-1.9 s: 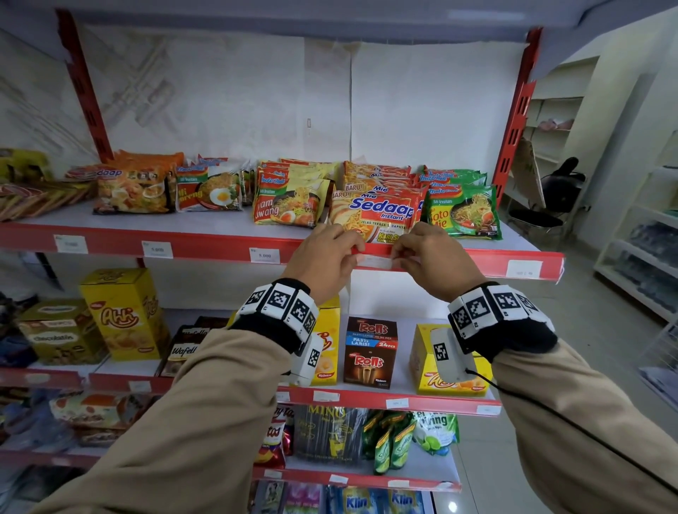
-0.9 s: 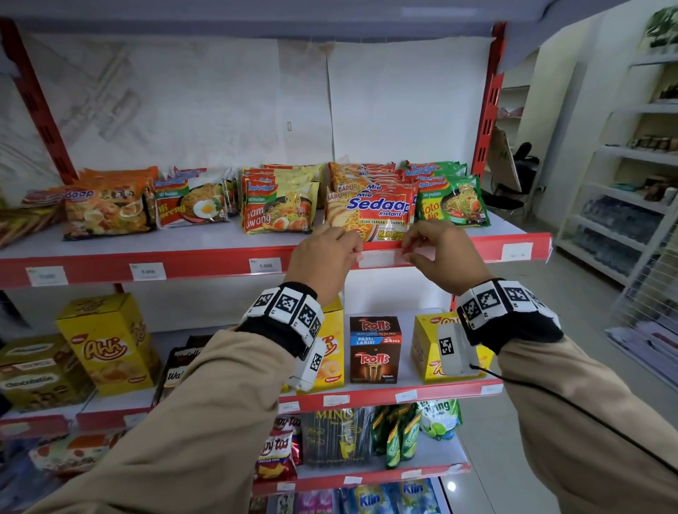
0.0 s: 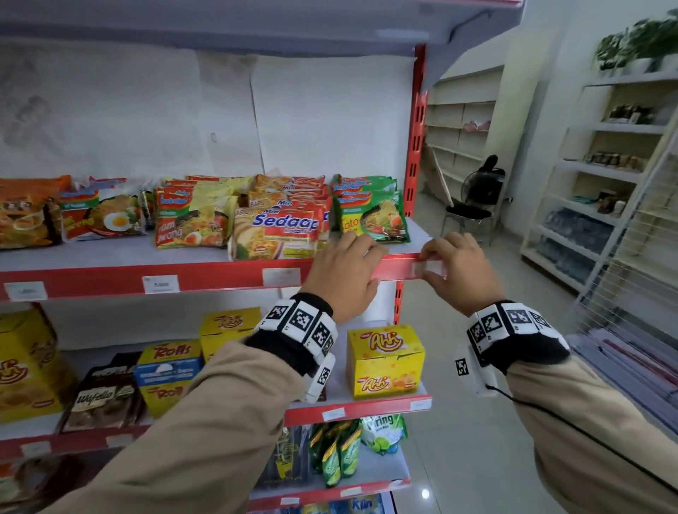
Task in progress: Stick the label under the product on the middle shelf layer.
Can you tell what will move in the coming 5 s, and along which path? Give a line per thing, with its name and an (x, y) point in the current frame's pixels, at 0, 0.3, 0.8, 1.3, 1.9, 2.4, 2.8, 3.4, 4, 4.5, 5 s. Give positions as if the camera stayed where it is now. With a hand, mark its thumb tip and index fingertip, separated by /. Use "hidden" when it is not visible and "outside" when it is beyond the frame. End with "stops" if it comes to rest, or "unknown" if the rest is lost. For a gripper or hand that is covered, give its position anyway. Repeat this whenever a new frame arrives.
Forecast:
white price label: (427, 268) (424, 269) (415, 262) (413, 249) (411, 246) (400, 262) (402, 265) (400, 272) stops
left hand: (378, 279)/(381, 251) (391, 273)/(395, 256) (391, 266)/(393, 261) (406, 255)/(395, 254) (391, 262)/(388, 252) (390, 263)/(389, 254) (389, 263)/(386, 259) (386, 262)/(384, 264) (390, 266)/(384, 268) (378, 283)/(378, 261) (384, 375)/(382, 342)
right hand: (425, 274)/(425, 259) (434, 269)/(429, 260) (422, 256)/(425, 255) (418, 251)/(424, 229) (424, 241)/(423, 240) (413, 255)/(411, 254) (416, 260)/(414, 257) (415, 265)/(409, 264) (418, 266)/(411, 264) (431, 279)/(418, 258) (423, 382)/(420, 359)

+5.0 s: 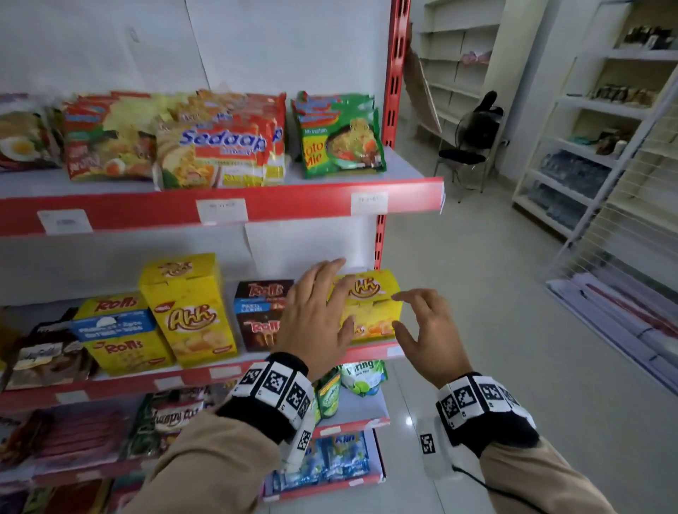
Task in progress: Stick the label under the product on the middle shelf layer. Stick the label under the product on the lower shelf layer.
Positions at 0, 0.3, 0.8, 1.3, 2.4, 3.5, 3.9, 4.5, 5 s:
white price label: (395, 351) (395, 351) (395, 351) (395, 351) (372, 363) (374, 351) (371, 356) stops
left hand: (352, 323)/(351, 286) (374, 386)/(370, 343) (370, 392)/(366, 348) (367, 386)/(365, 355) (364, 363)/(361, 363) (359, 368)/(358, 350) (359, 370)/(356, 354) (359, 373)/(355, 352) (336, 371)/(342, 353)
right hand: (398, 328)/(395, 304) (400, 385)/(400, 357) (396, 375)/(410, 348) (395, 360)/(395, 350) (382, 360)/(381, 359) (388, 346)/(382, 344) (386, 357)/(384, 353) (386, 355)/(384, 351) (369, 367)/(363, 351)

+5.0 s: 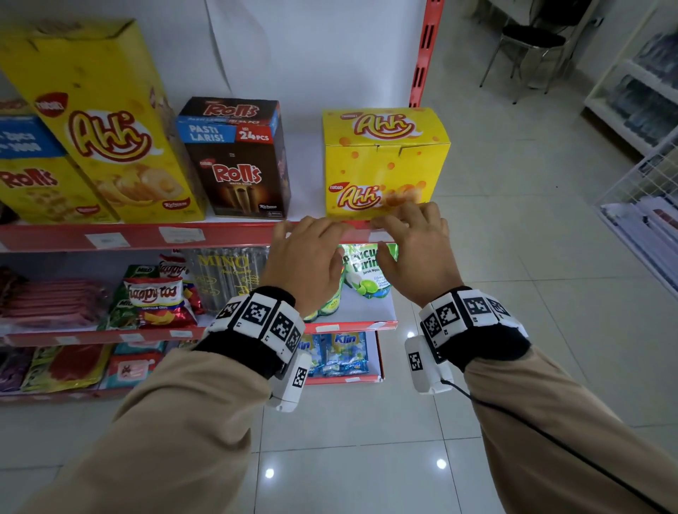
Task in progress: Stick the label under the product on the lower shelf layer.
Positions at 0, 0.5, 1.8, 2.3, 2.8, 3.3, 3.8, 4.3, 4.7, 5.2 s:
white price label: (291, 237) (291, 237) (288, 225) (255, 239) (258, 218) (244, 225) (243, 228) (246, 238) stops
left hand: (333, 247)/(345, 225) (253, 253)/(262, 230) (244, 228)/(249, 230) (241, 237)/(243, 236) (224, 249)/(228, 234) (225, 246)/(224, 218) (229, 244)/(231, 216) (225, 248)/(227, 233) (226, 250)/(226, 236) (225, 254)/(225, 238)
right hand: (382, 248)/(375, 227) (310, 251)/(306, 231) (281, 227)/(292, 210) (270, 230)/(264, 227) (274, 210)/(267, 209) (261, 216)/(255, 217) (261, 218)/(256, 218) (259, 233)/(261, 225) (268, 235)/(267, 237) (266, 240)/(265, 231)

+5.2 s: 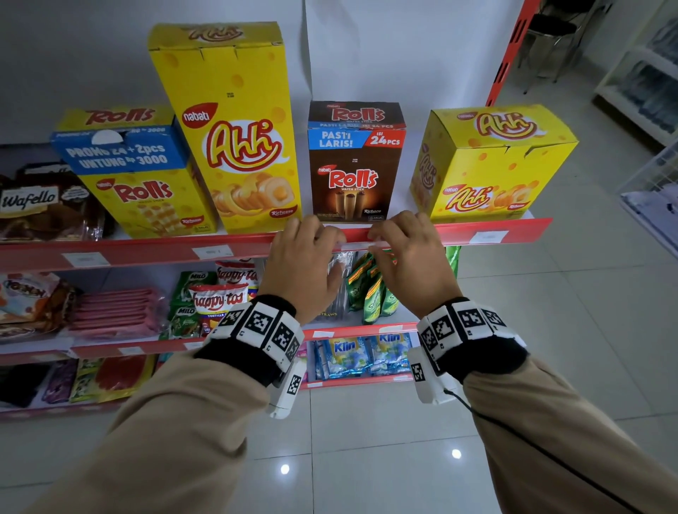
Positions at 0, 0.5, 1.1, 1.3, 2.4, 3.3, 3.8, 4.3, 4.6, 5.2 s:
white price label: (358, 245) (365, 245) (373, 244) stops
white price label: (279, 248) (279, 248) (279, 248) (279, 248) (261, 241) (264, 256) (255, 254) (250, 243) (255, 247) (257, 250)
left hand: (338, 262)/(334, 246) (290, 261)/(290, 246) (247, 275)/(250, 248) (249, 275)/(253, 248) (249, 248)/(243, 253) (248, 254)/(245, 253) (241, 248)/(242, 251) (236, 245)/(241, 223) (243, 248)/(246, 244) (241, 254)/(245, 249)
right hand: (378, 247)/(377, 237) (336, 263)/(340, 238) (307, 261)/(293, 240) (287, 259)/(289, 246) (264, 248)/(266, 233) (260, 251)/(264, 250) (281, 245)/(275, 245) (278, 233)/(271, 234) (279, 242)/(279, 241) (288, 246)/(289, 245)

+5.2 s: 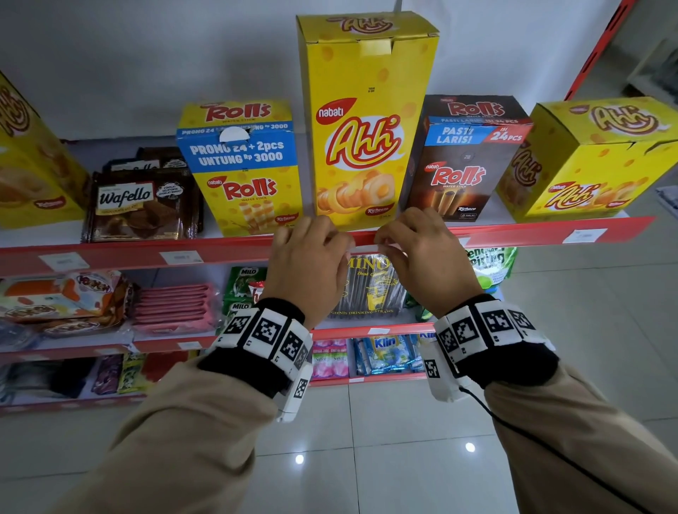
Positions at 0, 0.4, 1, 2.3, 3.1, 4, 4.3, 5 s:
white price label: hidden hidden hidden (278, 254) (280, 229) (266, 239) (259, 248) (262, 253)
left hand: (341, 252)/(341, 247) (339, 255)/(340, 245) (323, 261)/(330, 243) (242, 267)/(257, 247) (254, 246)/(252, 236) (235, 256)/(236, 233) (244, 268)/(244, 242) (240, 272)/(243, 246)
right hand: (386, 244)/(386, 243) (391, 244)/(384, 241) (388, 256)/(370, 239) (304, 261)/(300, 252) (282, 237)/(295, 217) (287, 232)/(282, 226) (281, 249)/(277, 240) (285, 249)/(285, 250)

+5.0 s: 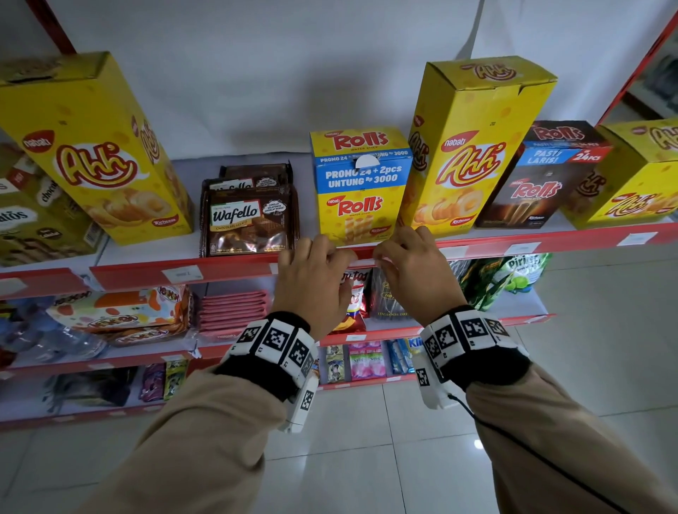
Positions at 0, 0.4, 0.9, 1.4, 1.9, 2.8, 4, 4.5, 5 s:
white price label: (274, 268) (274, 268) (274, 268) (274, 268) (274, 268) (279, 270) (262, 265) (253, 248) (253, 268)
left hand: (345, 279)/(345, 256) (344, 279)/(344, 258) (316, 287)/(343, 253) (252, 307)/(263, 252) (234, 298)/(256, 259) (234, 295)/(255, 264) (240, 267)/(238, 264) (227, 279)/(230, 260) (230, 280)/(236, 261)
right hand: (384, 258)/(384, 259) (387, 259)/(383, 258) (382, 270)/(377, 254) (313, 284)/(320, 261) (296, 282)/(292, 263) (287, 274)/(290, 266) (248, 268)/(258, 253) (270, 241)/(262, 237) (271, 269)/(264, 258)

